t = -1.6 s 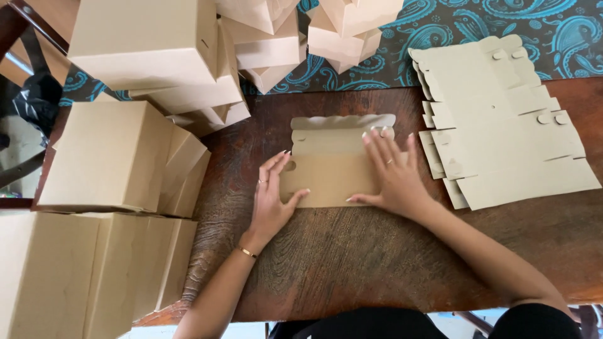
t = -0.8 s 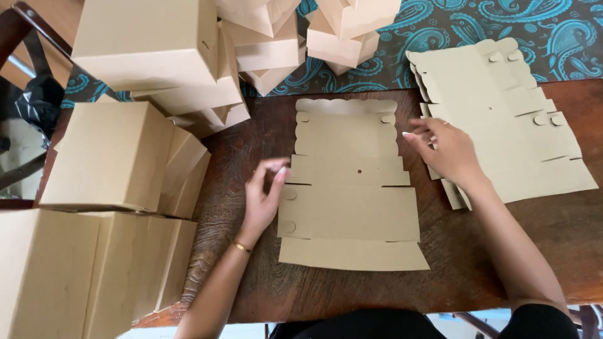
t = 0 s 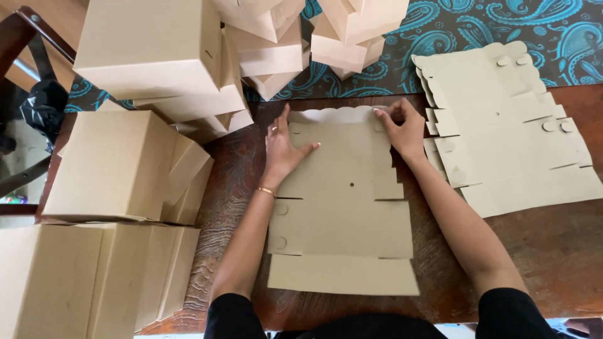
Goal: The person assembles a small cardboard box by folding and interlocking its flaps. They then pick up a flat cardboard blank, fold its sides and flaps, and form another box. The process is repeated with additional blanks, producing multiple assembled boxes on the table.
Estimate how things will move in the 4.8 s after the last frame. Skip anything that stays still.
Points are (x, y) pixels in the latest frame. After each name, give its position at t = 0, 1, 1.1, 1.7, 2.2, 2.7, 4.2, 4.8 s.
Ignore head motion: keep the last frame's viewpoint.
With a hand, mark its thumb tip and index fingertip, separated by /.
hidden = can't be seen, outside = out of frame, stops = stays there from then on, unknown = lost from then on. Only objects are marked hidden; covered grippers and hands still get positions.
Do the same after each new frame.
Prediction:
brown cardboard box blank with scalloped edge: (341, 196) (337, 197) (338, 197) (340, 196) (338, 196) (337, 196) (354, 186) (353, 186)
left hand: (315, 147)/(285, 103) (304, 141)/(304, 110) (308, 143)/(306, 110) (339, 141)/(314, 115) (346, 154)/(320, 120) (344, 156)/(322, 125) (322, 145)/(318, 118) (316, 142)/(319, 122)
right hand: (374, 111)/(389, 110) (373, 124)/(375, 109) (372, 125)/(376, 109) (373, 120)/(385, 113) (371, 125)/(377, 111) (366, 124)/(362, 113) (365, 130)/(361, 110) (370, 122)/(372, 113)

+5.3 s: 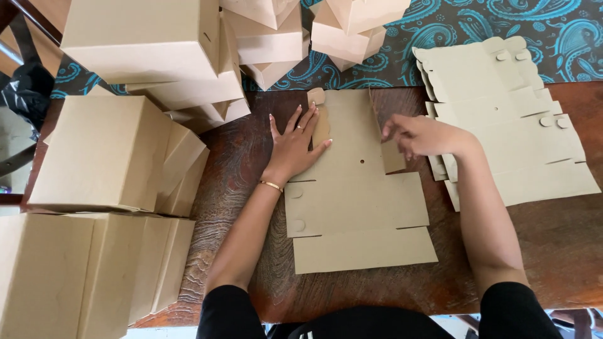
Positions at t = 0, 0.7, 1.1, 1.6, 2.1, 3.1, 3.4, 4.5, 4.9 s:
brown cardboard box blank with scalloped edge: (351, 177) (350, 177) (351, 177) (353, 175) (354, 176) (340, 182) (340, 176) (349, 159) (351, 159)
left hand: (329, 140)/(318, 113) (313, 148)/(292, 134) (331, 191)/(322, 164) (339, 214)/(329, 170) (338, 216)/(330, 170) (330, 215)/(304, 160) (325, 202)/(312, 153) (292, 166)/(289, 145) (334, 207)/(334, 174)
right hand: (401, 141)/(390, 138) (380, 162)/(371, 155) (388, 177)/(376, 169) (402, 156)/(408, 162) (405, 161)/(413, 177) (366, 209)/(362, 159) (365, 201)/(366, 150) (374, 172)/(370, 148) (373, 174)/(368, 150)

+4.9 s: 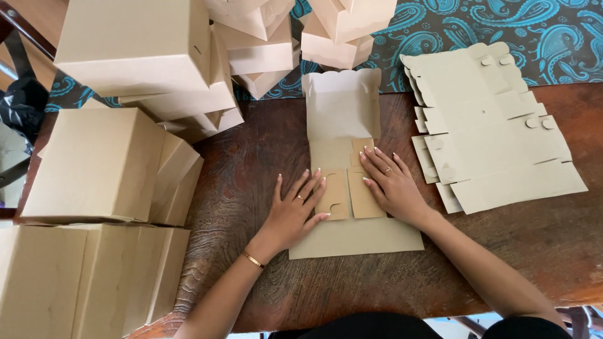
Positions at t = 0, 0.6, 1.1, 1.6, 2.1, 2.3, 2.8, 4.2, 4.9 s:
left hand: (328, 216)/(326, 182) (327, 214)/(324, 181) (327, 213)/(324, 181) (327, 216)/(319, 182) (311, 213)/(305, 195) (305, 211)/(300, 196) (312, 229)/(308, 213) (327, 259)/(333, 202) (345, 257)/(346, 213)
right hand: (366, 181)/(360, 158) (375, 202)/(407, 207) (387, 205)/(404, 213) (381, 238)/(382, 221) (373, 235)/(380, 217) (372, 234)/(379, 216) (372, 233)/(374, 211) (368, 231)/(374, 211) (368, 229)/(373, 211)

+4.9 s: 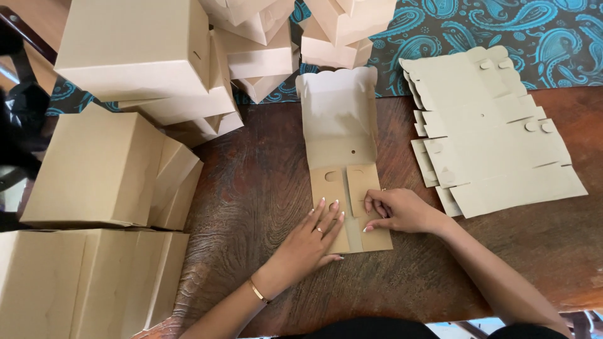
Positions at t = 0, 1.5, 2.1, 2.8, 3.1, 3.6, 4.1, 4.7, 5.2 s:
brown cardboard box blank with scalloped edge: (342, 165) (330, 164) (322, 162) (328, 169) (329, 169) (335, 165) (334, 171) (335, 166) (335, 166)
left hand: (343, 260)/(344, 215) (327, 235)/(328, 195) (315, 207)/(311, 183) (325, 244)/(314, 182) (328, 239)/(317, 179) (321, 221)/(311, 188) (312, 200)/(306, 202) (318, 205)/(305, 175) (318, 205)/(309, 182)
right hand: (366, 232)/(371, 214) (358, 205)/(360, 193) (347, 242)/(346, 196) (352, 237)/(346, 196) (351, 235)/(343, 193) (365, 203)/(357, 185) (366, 190)/(369, 179) (367, 189)/(365, 182) (366, 190)/(364, 187)

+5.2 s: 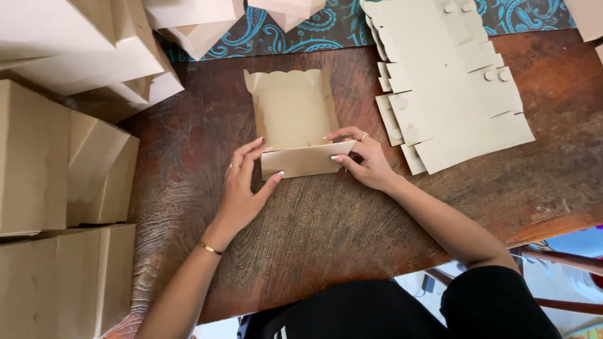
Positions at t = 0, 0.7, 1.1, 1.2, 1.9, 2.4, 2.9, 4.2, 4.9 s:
brown cardboard box blank with scalloped edge: (298, 132) (296, 135) (307, 141) (307, 143) (307, 152) (303, 154) (304, 171) (309, 163) (304, 162)
left hand: (282, 177)/(270, 152) (284, 182)/(275, 161) (286, 194)/(270, 160) (283, 193)/(271, 162) (283, 200)/(276, 154) (292, 204)/(273, 165) (302, 228)/(279, 165) (287, 198)/(270, 181) (281, 182)/(258, 181)
right hand: (333, 155)/(330, 153) (331, 159)/(333, 159) (345, 136)/(345, 149) (342, 136)/(342, 144) (335, 147)/(340, 123) (330, 149)/(344, 120) (326, 167)/(316, 131) (337, 193)/(356, 137) (326, 168)/(331, 121)

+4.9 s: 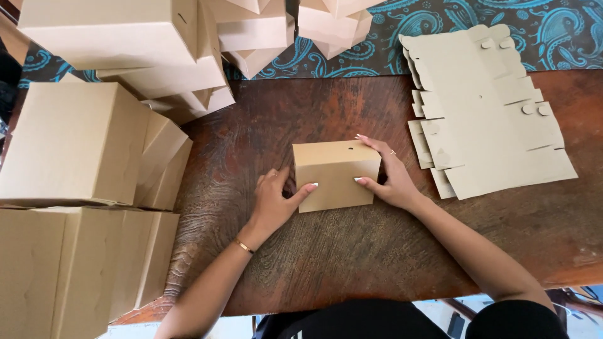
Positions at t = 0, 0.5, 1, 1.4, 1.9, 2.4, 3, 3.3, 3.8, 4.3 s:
brown cardboard box blank with scalloped edge: (335, 175) (333, 181) (336, 181) (331, 183) (326, 202) stops
left hand: (312, 190)/(291, 188) (329, 229)/(295, 149) (327, 227)/(304, 150) (314, 212)/(291, 152) (304, 177)/(288, 156) (285, 168)/(290, 154) (268, 161)/(284, 149) (273, 166)/(284, 157) (277, 164)/(287, 154) (278, 164)/(287, 154)
right hand: (355, 182)/(363, 140) (352, 180)/(354, 145) (355, 174)/(355, 144) (391, 196)/(365, 139) (360, 173)/(361, 155) (378, 158)/(371, 158) (380, 151)/(374, 165) stops

